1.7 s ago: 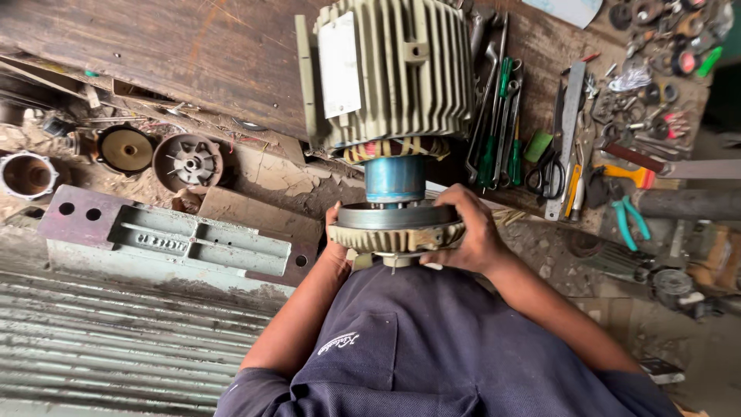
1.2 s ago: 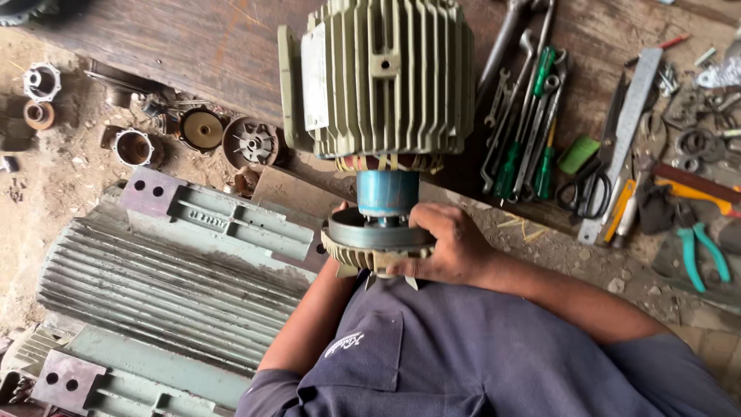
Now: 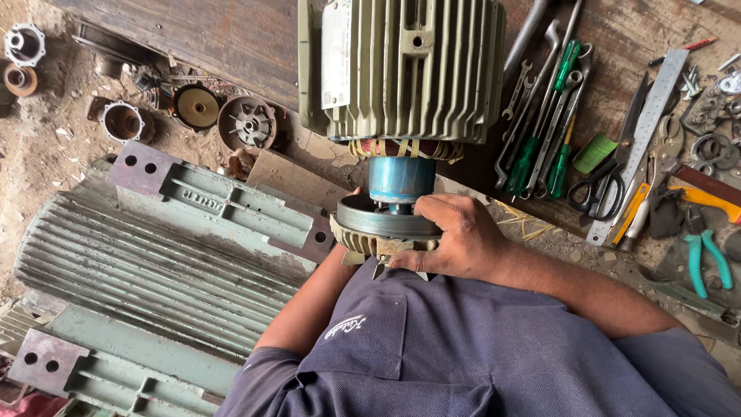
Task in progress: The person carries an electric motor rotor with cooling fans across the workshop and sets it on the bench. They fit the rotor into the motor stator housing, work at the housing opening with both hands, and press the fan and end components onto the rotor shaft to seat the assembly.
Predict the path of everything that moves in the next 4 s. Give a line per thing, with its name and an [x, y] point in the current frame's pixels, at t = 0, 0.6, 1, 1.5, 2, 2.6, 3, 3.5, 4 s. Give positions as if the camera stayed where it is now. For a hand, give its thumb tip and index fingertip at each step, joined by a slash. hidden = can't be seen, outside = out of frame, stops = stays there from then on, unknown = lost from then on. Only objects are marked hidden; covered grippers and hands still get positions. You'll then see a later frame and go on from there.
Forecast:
rotor with end cover and cooling fan: [390, 222] [389, 218] [390, 217] [392, 214] [393, 212] [399, 209] [402, 208] stops
right hand: [395, 273]/[434, 233] [394, 269]/[435, 232] [393, 267]/[432, 229] [396, 264]/[429, 226] [397, 258]/[423, 222] outside outside outside outside/[385, 3]

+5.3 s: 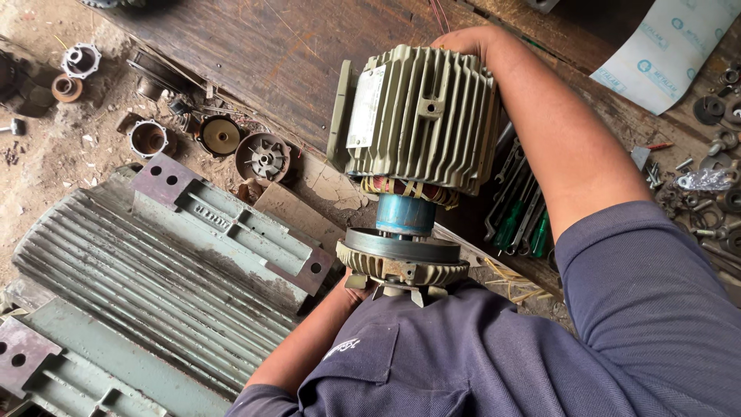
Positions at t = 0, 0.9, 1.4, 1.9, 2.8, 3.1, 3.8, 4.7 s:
rotor with end cover and cooling fan: [402, 248] [399, 234] [401, 225] [404, 228] [399, 220] [395, 213] [387, 211] [381, 206]
right hand: [415, 67]/[406, 74] [413, 70]/[406, 76] [403, 48]/[401, 56] [411, 46]/[413, 55] [482, 52]/[474, 47] [486, 88]/[473, 66] [496, 103]/[487, 79] [509, 122]/[471, 111]

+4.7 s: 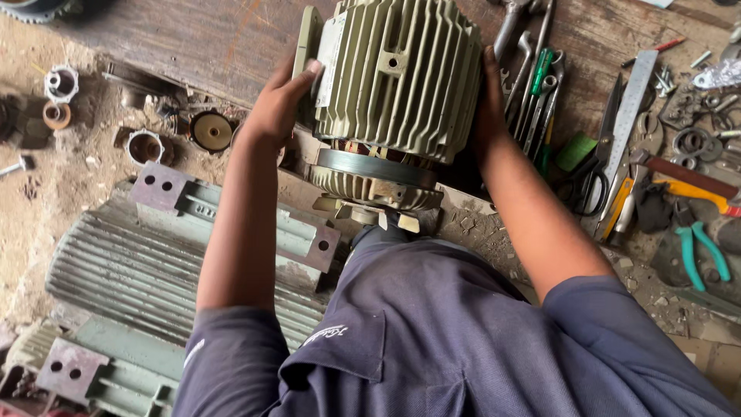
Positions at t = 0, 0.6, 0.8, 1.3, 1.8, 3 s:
rotor with end cover and cooling fan: [376, 171] [376, 168] [380, 172] [352, 182] [353, 174] [387, 164]
left hand: [304, 74]/[295, 42] [299, 75]/[310, 80] [296, 84]/[307, 88] [299, 67]/[311, 79] [293, 203]/[288, 189] [344, 199]/[346, 173]
right hand: [491, 52]/[450, 50] [480, 49]/[448, 43] [471, 42]/[437, 40] [476, 83]/[458, 64] [463, 136]/[488, 95] [417, 214]/[445, 164]

